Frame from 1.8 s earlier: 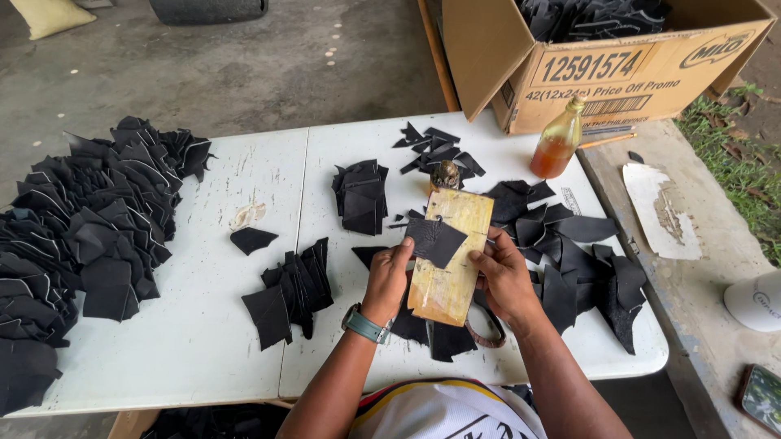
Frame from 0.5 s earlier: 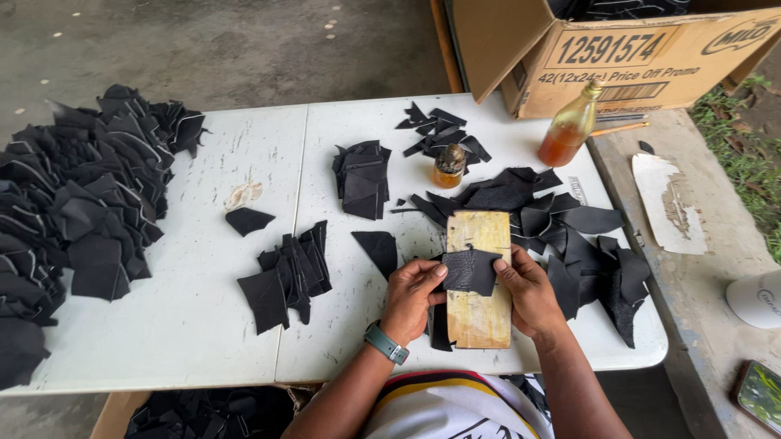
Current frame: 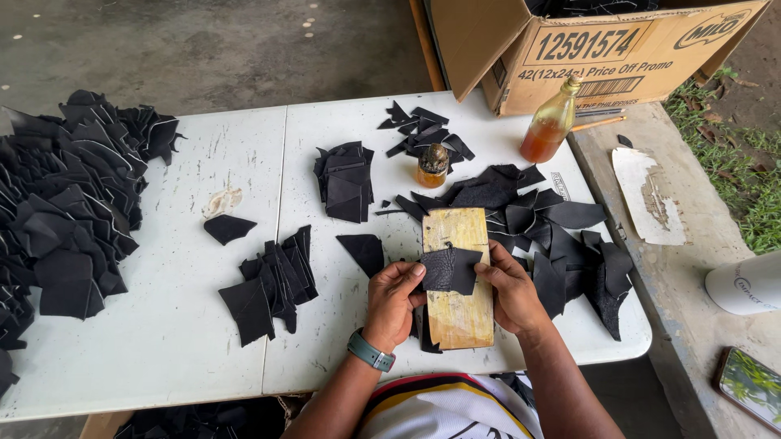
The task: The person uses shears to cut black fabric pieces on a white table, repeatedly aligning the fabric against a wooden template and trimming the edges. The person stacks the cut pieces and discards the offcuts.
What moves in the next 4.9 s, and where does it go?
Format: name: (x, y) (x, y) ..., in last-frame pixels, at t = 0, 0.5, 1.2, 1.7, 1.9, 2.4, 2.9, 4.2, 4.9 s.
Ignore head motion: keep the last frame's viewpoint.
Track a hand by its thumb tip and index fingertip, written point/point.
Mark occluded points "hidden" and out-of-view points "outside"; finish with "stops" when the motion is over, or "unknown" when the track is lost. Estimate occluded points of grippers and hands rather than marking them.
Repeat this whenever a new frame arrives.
yellowish wooden template board: (458, 278) (458, 278) (400, 256) (295, 246) (300, 252) (312, 255) (320, 256) (333, 256) (352, 261)
small textured black fabric piece: (449, 271) (448, 272) (389, 251) (288, 248) (292, 252) (304, 254) (312, 256) (324, 254) (343, 257)
bunch of black fabric offcuts: (552, 239) (552, 239) (552, 239) (552, 239) (552, 239) (525, 228) (526, 226) (504, 239) (500, 239)
left hand: (419, 268)/(422, 269) (419, 268)/(419, 271) (398, 258)/(401, 249) (294, 254)/(293, 243) (295, 257)/(293, 245) (308, 259)/(307, 244) (316, 260)/(316, 246) (327, 260)/(327, 248) (347, 263)/(348, 251)
right hand: (479, 267)/(471, 243) (475, 274)/(467, 245) (496, 261)/(495, 239) (535, 244)/(536, 235) (483, 247)/(488, 234) (478, 192)/(485, 184) (549, 240)/(550, 201) (498, 210)/(478, 183) (532, 188)/(544, 182)

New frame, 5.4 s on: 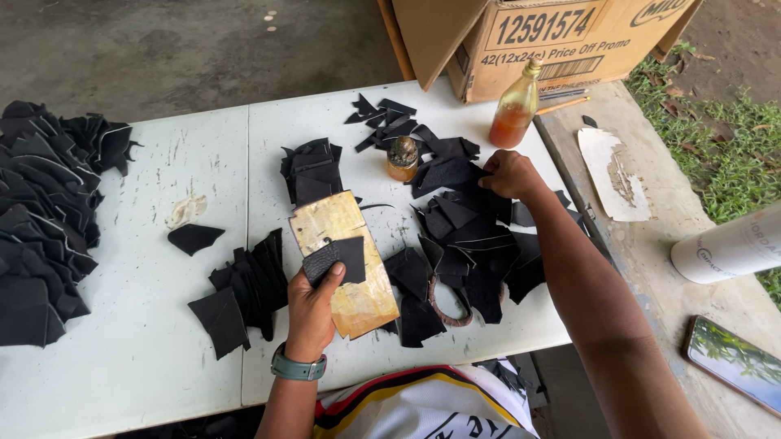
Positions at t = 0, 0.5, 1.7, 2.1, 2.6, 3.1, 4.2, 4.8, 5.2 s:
yellowish wooden template board: (344, 265) (343, 270) (282, 263) (258, 260) (264, 268) (290, 263) (240, 283) (247, 283) (271, 282)
small textured black fabric piece: (334, 262) (334, 268) (275, 262) (253, 261) (257, 266) (281, 259) hidden (236, 166) (236, 166)
triangular black fabric scrap: (377, 303) (377, 303) (377, 303) (377, 303) (370, 294) (340, 285) stops
left hand: (340, 267)/(338, 254) (339, 272)/(339, 262) (278, 268)/(276, 255) (256, 265)/(254, 257) (260, 271)/(258, 258) (284, 265)/(283, 253) (242, 285)/(233, 275) (234, 288)/(238, 275) (245, 282)/(258, 266)
right hand: (481, 185)/(489, 171) (508, 160)/(509, 160) (477, 204)/(483, 185) (400, 272)/(397, 246) (382, 278)/(381, 262) (329, 249)/(330, 226) (329, 219)/(331, 202) (341, 206)/(332, 172) (338, 189)/(343, 177)

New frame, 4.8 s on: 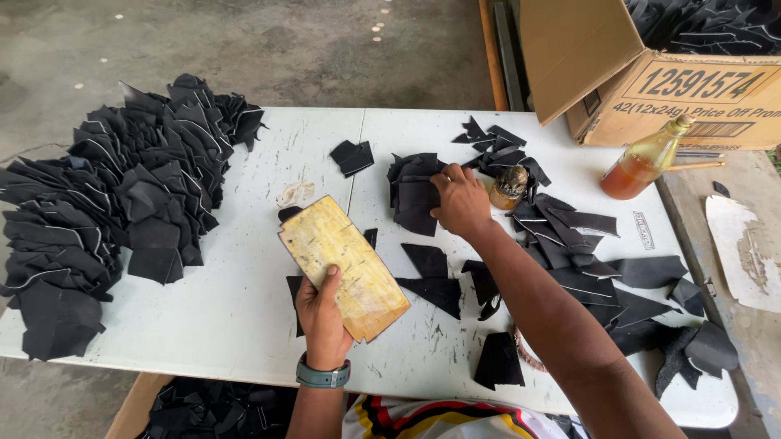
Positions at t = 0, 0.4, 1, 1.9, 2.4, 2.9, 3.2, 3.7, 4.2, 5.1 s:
yellowish wooden template board: (343, 268) (363, 272) (436, 291) (421, 273) (405, 267) (404, 266) (405, 271) (410, 275) (429, 284) (442, 293)
smooth black fabric panel: (416, 207) (418, 211) (435, 293) (423, 275) (407, 271) (407, 270) (410, 274) (416, 278) (431, 286) (442, 294)
four-sided black fabric scrap: (498, 361) (498, 361) (498, 361) (498, 361) (498, 361) (498, 361) (493, 366) (533, 289) (525, 300) (486, 302)
curled black fabric scrap: hidden hidden hidden (480, 282) (489, 281) (508, 260) stops
left hand: (332, 270)/(335, 258) (343, 267)/(352, 254) (373, 262)/(427, 264) (415, 277)/(417, 261) (398, 272)/(397, 253) (396, 272)/(396, 253) (399, 276)/(399, 255) (402, 281)/(404, 260) (421, 287)/(423, 270) (432, 293)/(436, 277)
right hand: (435, 215)/(434, 180) (438, 198)/(448, 187) (444, 277)/(450, 254) (540, 301)/(540, 288) (495, 281)/(491, 265) (498, 303)/(497, 279) (495, 390)/(469, 344) (541, 296)/(515, 269) (505, 297)/(519, 295) (484, 316)/(482, 268)

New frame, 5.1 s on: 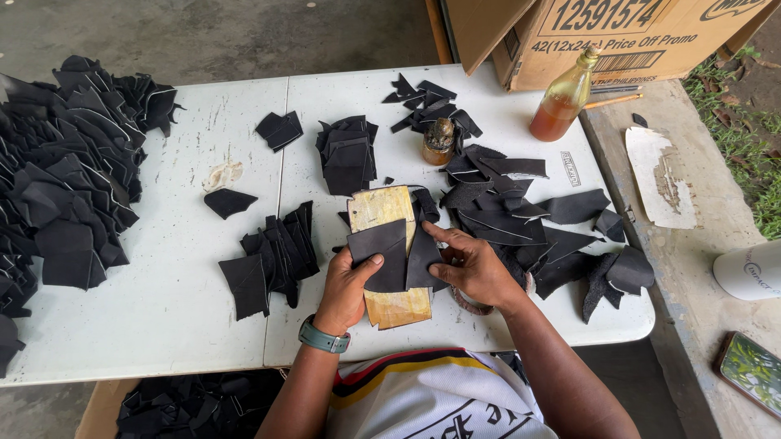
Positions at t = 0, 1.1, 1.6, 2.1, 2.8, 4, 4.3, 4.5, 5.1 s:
yellowish wooden template board: (389, 257) (360, 241) (367, 242) (379, 247) (391, 254) (386, 248) (390, 252) (390, 253) (397, 258)
smooth black fabric panel: (379, 255) (353, 242) (357, 241) (369, 246) (382, 251) (379, 248) (383, 251) (382, 252) (389, 257)
four-sided black fabric scrap: (423, 257) (436, 290) (438, 298) (438, 298) (438, 298) (438, 298) (438, 298) (438, 298) hidden
long black fabric scrap: hidden hidden (505, 218) (478, 216) (419, 248) (419, 244) (423, 249) (422, 251) (427, 255)
left hand: (380, 259)/(382, 243) (356, 248)/(354, 230) (359, 248)/(360, 230) (370, 252)/(371, 233) (379, 253)/(384, 237) (375, 255)/(377, 236) (379, 258)/(382, 241) (380, 260)/(381, 242) (368, 252)/(383, 240)
right hand: (429, 272)/(423, 227) (439, 301)/(420, 257) (501, 227)/(488, 203) (483, 220)/(481, 198) (422, 253)/(419, 226) (435, 256)/(430, 236) (432, 266)/(426, 249) (430, 268)/(423, 251) (421, 266)/(418, 242)

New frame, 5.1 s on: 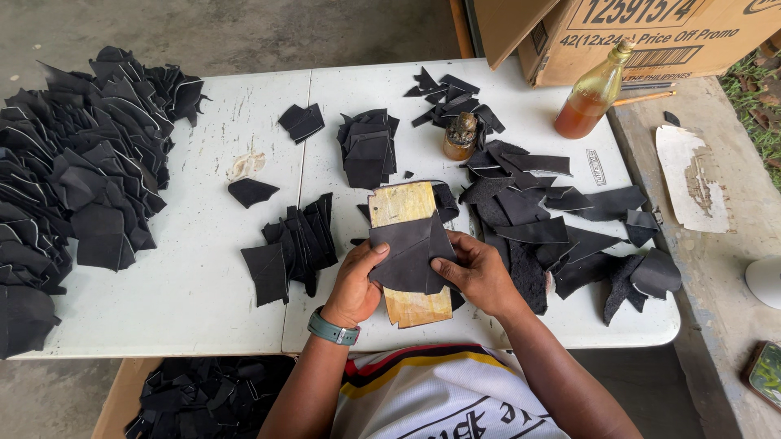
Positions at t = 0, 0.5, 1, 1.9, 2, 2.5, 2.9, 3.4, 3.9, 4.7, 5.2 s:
yellowish wooden template board: (410, 255) (406, 277) (404, 264) (414, 266) (409, 272) (409, 272) (409, 272) (409, 272) (409, 275) (454, 237) (456, 242)
smooth black fabric panel: (403, 254) (400, 260) (398, 266) (406, 266) (409, 270) (413, 272) (409, 275) (265, 287) (268, 287) stops
rounded black fabric panel: hidden hidden hidden hidden hidden hidden hidden (367, 173) (367, 173) (433, 228) (445, 235)
long black fabric scrap: (441, 252) (441, 256) (441, 261) (435, 254) (433, 255) (433, 274) (425, 259) hidden hidden hidden hidden
left hand: (381, 248)/(397, 236) (402, 273)/(404, 264) (405, 276)/(404, 252) (401, 271)/(381, 242) (400, 267)/(385, 250) (418, 268)/(408, 256) (417, 269)/(407, 255) (269, 277)/(262, 264) (343, 204)/(318, 177) (426, 225)/(417, 214) (439, 234)/(425, 228)
right hand: (434, 263)/(432, 238) (444, 272)/(444, 256) (436, 277)/(445, 253) (434, 274)/(449, 258) (439, 264)/(447, 255) (438, 273)/(439, 262) (431, 273)/(425, 255) (426, 274)/(420, 259) (420, 289)/(426, 232) (479, 239)/(472, 226) (481, 244)/(475, 229)

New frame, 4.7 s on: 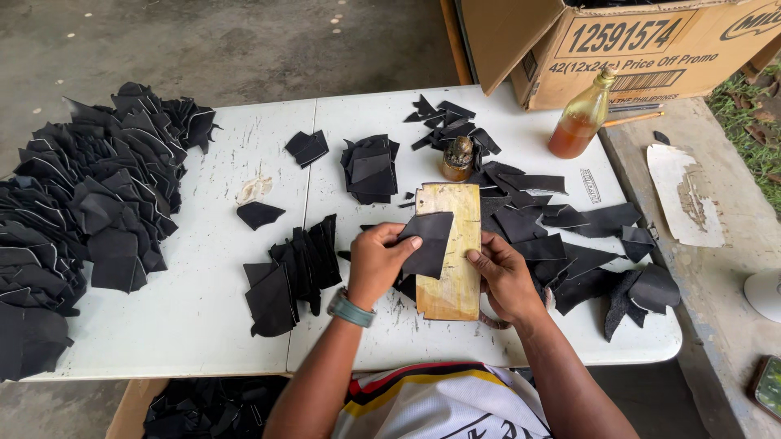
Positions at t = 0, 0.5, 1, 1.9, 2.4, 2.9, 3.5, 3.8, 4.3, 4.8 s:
yellowish wooden template board: (448, 251) (450, 255) (458, 255) (419, 259) (380, 247) (383, 253) (387, 250) (390, 252) (422, 253) (402, 262)
rounded black fabric panel: (426, 243) (438, 249) (444, 252) (407, 257) (370, 248) (374, 252) (379, 251) (382, 252) (411, 252) (393, 260)
jagged black fabric scrap: hidden hidden hidden hidden hidden hidden (600, 181) (616, 163) (640, 164) (591, 190)
bunch of black fabric offcuts: (537, 232) (537, 232) (537, 232) (537, 232) (527, 232) (537, 222) (566, 202) (567, 214) stops
left hand: (419, 239)/(411, 229) (432, 247)/(419, 243) (404, 236)/(425, 245) (414, 264)/(414, 244) (376, 253)/(375, 234) (379, 257)/(377, 237) (384, 258)/(382, 240) (386, 259)/(385, 241) (417, 259)/(417, 240) (397, 266)/(399, 250)
right hand: (471, 252)/(464, 240) (473, 257)/(467, 243) (465, 259)/(469, 239) (472, 255)/(475, 232) (538, 240)/(540, 215) (486, 250)/(487, 177) (614, 179)/(595, 175) (626, 165)/(601, 177) (640, 159)/(629, 160) (587, 168)/(582, 154)

